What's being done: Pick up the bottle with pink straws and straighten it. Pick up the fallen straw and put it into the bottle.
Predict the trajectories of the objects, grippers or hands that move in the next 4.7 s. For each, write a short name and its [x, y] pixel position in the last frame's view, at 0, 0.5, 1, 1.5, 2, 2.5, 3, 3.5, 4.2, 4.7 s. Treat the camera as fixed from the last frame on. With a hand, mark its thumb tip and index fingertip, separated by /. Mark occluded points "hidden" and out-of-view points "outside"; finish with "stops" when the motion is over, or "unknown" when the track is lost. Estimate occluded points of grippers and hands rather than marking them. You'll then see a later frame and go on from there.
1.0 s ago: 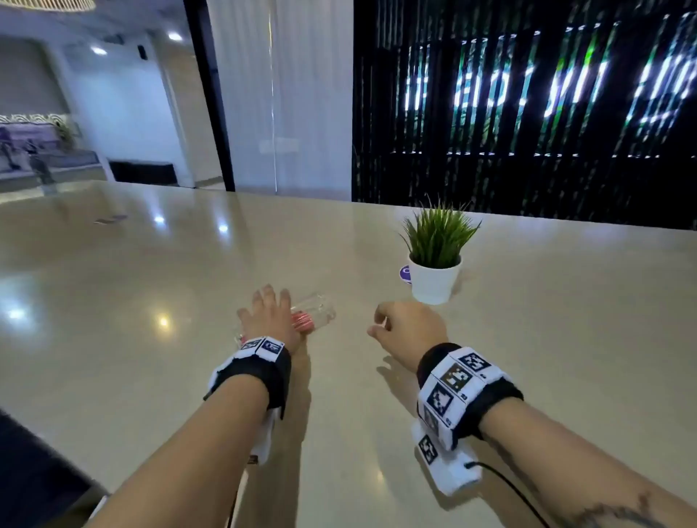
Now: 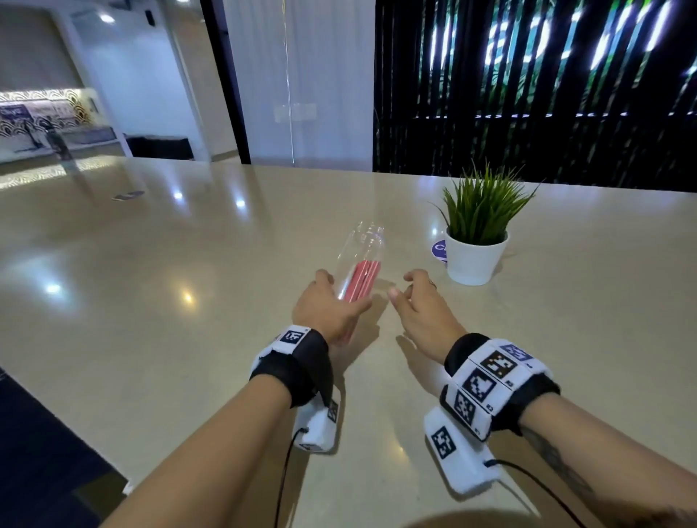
clear bottle with pink straws: [355, 281] [489, 283] [617, 296] outside outside outside outside [663, 364] [684, 371] outside
single pink straw: hidden outside outside outside outside outside outside outside [676, 189] [640, 222]
left hand: [374, 294]/[333, 278] [519, 313]/[458, 273] [670, 338]/[588, 283] outside/[681, 294] outside outside outside outside/[639, 343] outside/[666, 343] outside
right hand: [390, 286]/[400, 273] [477, 268]/[486, 252] [644, 289]/[644, 251] outside outside outside outside outside outside outside

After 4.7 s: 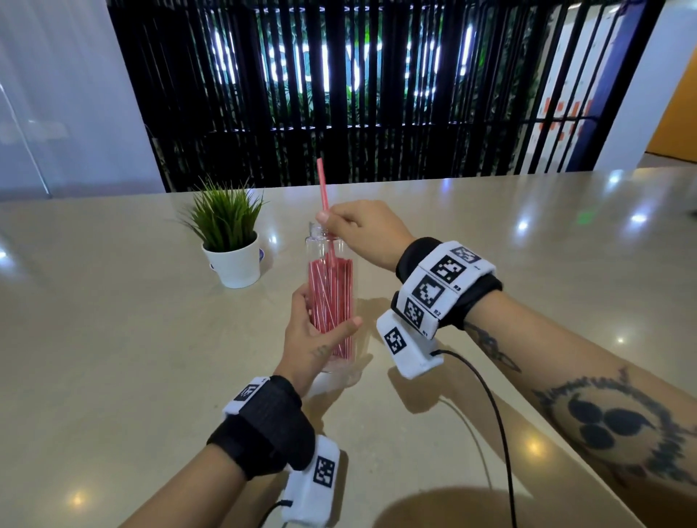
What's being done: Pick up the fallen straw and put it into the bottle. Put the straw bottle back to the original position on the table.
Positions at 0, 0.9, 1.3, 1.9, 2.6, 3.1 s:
clear bottle with pink straws: [331, 297] [324, 262] [336, 280] [312, 250] [304, 242] [307, 249]
left hand: [360, 318]/[326, 279] [343, 295]/[322, 249] [352, 316]/[334, 272] [327, 287]/[310, 247] [310, 270]/[294, 242] [315, 275]/[300, 248]
right hand: [318, 206]/[335, 236] [313, 283]/[341, 245] [326, 303]/[352, 260] [304, 274]/[328, 239] [302, 261]/[318, 239] [304, 268]/[324, 237]

